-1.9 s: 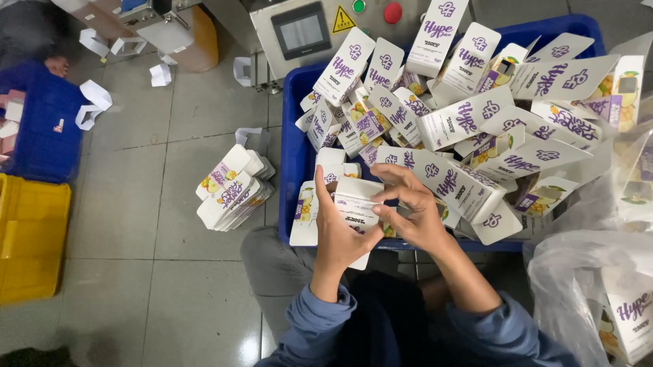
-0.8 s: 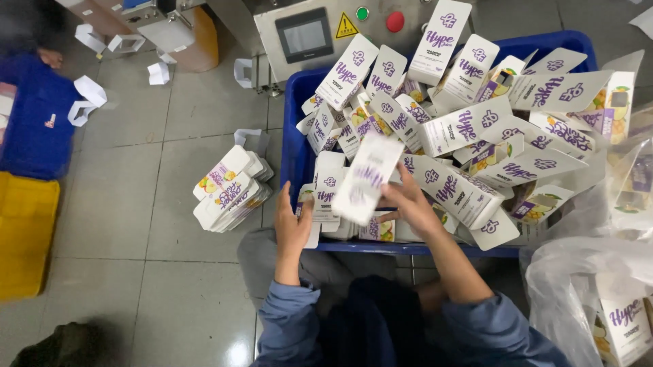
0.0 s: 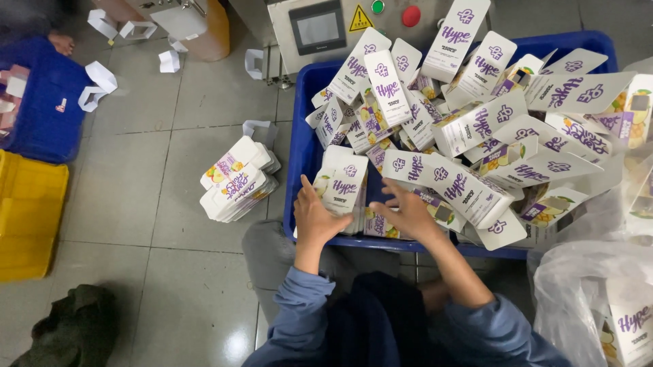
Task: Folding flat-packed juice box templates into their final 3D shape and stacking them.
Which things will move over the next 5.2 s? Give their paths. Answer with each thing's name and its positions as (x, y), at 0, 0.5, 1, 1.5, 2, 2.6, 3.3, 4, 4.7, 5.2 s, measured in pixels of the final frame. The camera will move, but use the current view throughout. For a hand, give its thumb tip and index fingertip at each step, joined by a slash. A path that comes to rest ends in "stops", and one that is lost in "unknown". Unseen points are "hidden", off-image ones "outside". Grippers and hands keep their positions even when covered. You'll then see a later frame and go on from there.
white and purple Hype juice carton: (340, 183) (382, 187) (428, 193) (471, 214) (455, 214) (423, 230) (439, 248) (429, 209) (290, 163) (189, 180)
left hand: (357, 214)/(302, 177) (379, 208)/(366, 189) (357, 195)/(361, 176) (414, 248)/(368, 175) (372, 201)/(360, 163) (393, 232)/(365, 171) (385, 236)/(379, 229) (410, 241)/(369, 172) (369, 227)/(335, 144) (335, 233)/(294, 150)
right hand: (371, 205)/(384, 181) (382, 190)/(384, 188) (431, 194)/(434, 145) (406, 223)/(454, 151) (405, 236)/(434, 171) (400, 230)/(419, 172) (406, 240)/(417, 217) (418, 214)/(419, 199) (379, 171)/(365, 153) (335, 185)/(325, 110)

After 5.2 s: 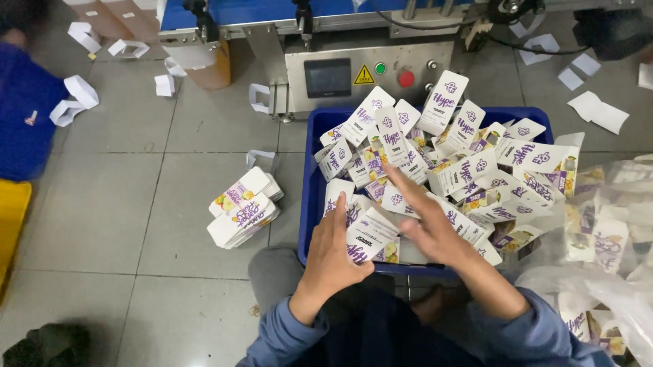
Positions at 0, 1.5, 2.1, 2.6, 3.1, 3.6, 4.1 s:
white and purple Hype juice carton: (369, 234) (396, 284) (385, 266) (390, 258) (391, 253) (394, 245) (415, 212)
left hand: (372, 261)/(340, 191) (390, 254)/(378, 246) (398, 260)/(386, 223) (392, 280)/(383, 227) (389, 275)/(387, 217) (397, 263)/(388, 203) (375, 242)/(341, 202)
right hand: (403, 227)/(386, 168) (407, 252)/(409, 239) (399, 244)/(395, 234) (398, 249)/(394, 245) (402, 246)/(397, 247) (398, 238)/(396, 240) (439, 210)/(432, 203)

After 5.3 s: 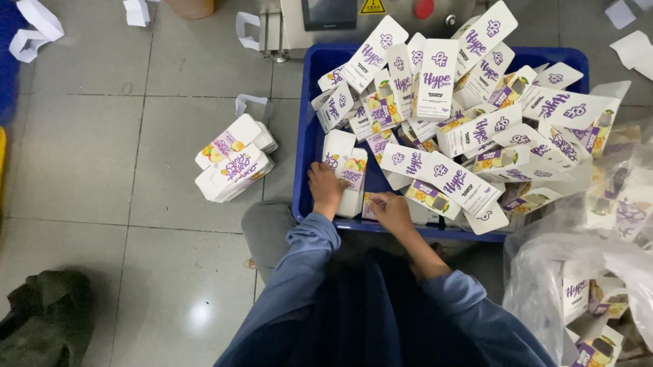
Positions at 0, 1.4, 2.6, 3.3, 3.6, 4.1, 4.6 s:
white and purple Hype juice carton: (345, 171) (369, 146) (404, 180) (402, 206) (400, 201) (399, 196) (394, 186)
left hand: (347, 185)/(323, 166) (390, 161)/(374, 149) (406, 190)/(384, 132) (408, 202)/(399, 187) (398, 194)/(390, 178) (396, 195)/(383, 166) (417, 218)/(377, 144)
right hand: (369, 205)/(368, 198) (425, 183)/(428, 165) (407, 183)/(435, 134) (419, 179)/(424, 190) (411, 184)/(423, 182) (407, 183)/(456, 137) (407, 186)/(413, 175)

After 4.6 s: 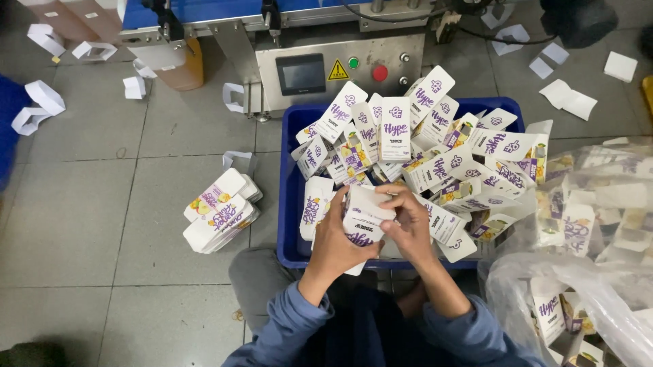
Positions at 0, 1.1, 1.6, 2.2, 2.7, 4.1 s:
white and purple Hype juice carton: (365, 220) (362, 223) (359, 248) (363, 250) (351, 252) (437, 143)
left hand: (388, 247)/(348, 186) (376, 246)/(351, 185) (350, 215)/(342, 179) (351, 211)/(357, 197) (317, 230)/(333, 226) (336, 232)/(363, 233)
right hand: (377, 220)/(382, 210) (379, 211)/(365, 198) (369, 221)/(366, 201) (368, 212)/(367, 192) (382, 240)/(385, 226) (344, 269)/(338, 245)

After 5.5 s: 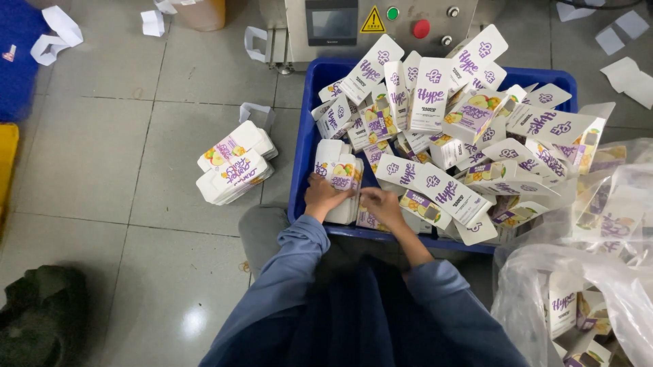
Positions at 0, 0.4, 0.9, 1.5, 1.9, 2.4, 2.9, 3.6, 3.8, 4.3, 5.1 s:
white and purple Hype juice carton: (340, 176) (339, 178) (341, 177) (342, 176) (342, 176) (343, 178) (339, 179) (344, 153) (365, 153) (357, 159) (379, 176)
left hand: (358, 191)/(315, 177) (355, 194)/(315, 177) (358, 193)/(318, 177) (354, 193)/(321, 179) (356, 190)/(323, 178) (360, 214)/(323, 179) (351, 213)/(324, 181) (321, 194)/(326, 168) (359, 188)/(328, 150) (379, 172)/(362, 164) (373, 184)/(372, 163)
right hand: (361, 201)/(359, 191) (351, 186)/(353, 181) (351, 182)/(353, 182) (348, 182)/(347, 182) (348, 181)/(346, 182) (353, 177)/(352, 177) (353, 177)/(352, 179) (370, 171)/(360, 166) (369, 177)/(371, 165) (405, 189)/(405, 174) (398, 194)/(402, 175)

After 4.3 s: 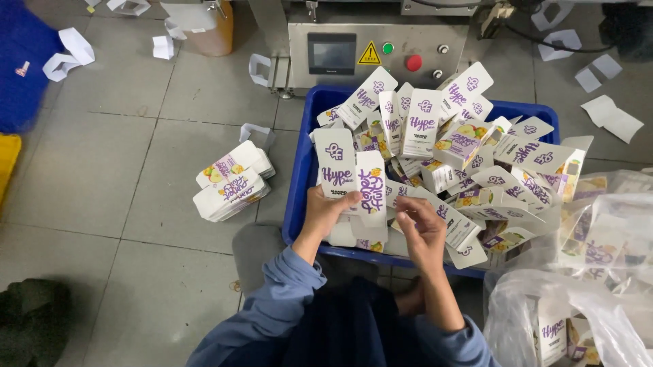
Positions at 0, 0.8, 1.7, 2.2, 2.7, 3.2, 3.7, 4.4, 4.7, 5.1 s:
white and purple Hype juice carton: (350, 181) (369, 199) (395, 200) (405, 210) (396, 224) (385, 243) (387, 224) (389, 228) (383, 225) (384, 220)
left hand: (371, 195)/(355, 187) (364, 206)/(364, 185) (350, 193)/(394, 216) (390, 221)/(378, 177) (388, 229)/(385, 182) (376, 223)/(378, 209) (418, 255)/(367, 178) (389, 256)/(368, 183) (386, 255)/(362, 182) (387, 248)/(363, 175)
right hand: (395, 212)/(396, 198) (389, 217)/(393, 198) (401, 220)/(420, 186) (427, 196)/(441, 165) (412, 201)/(406, 195) (409, 210)/(407, 220) (396, 207)/(407, 202) (402, 208)/(398, 194) (397, 205)/(390, 192) (384, 213)/(385, 181)

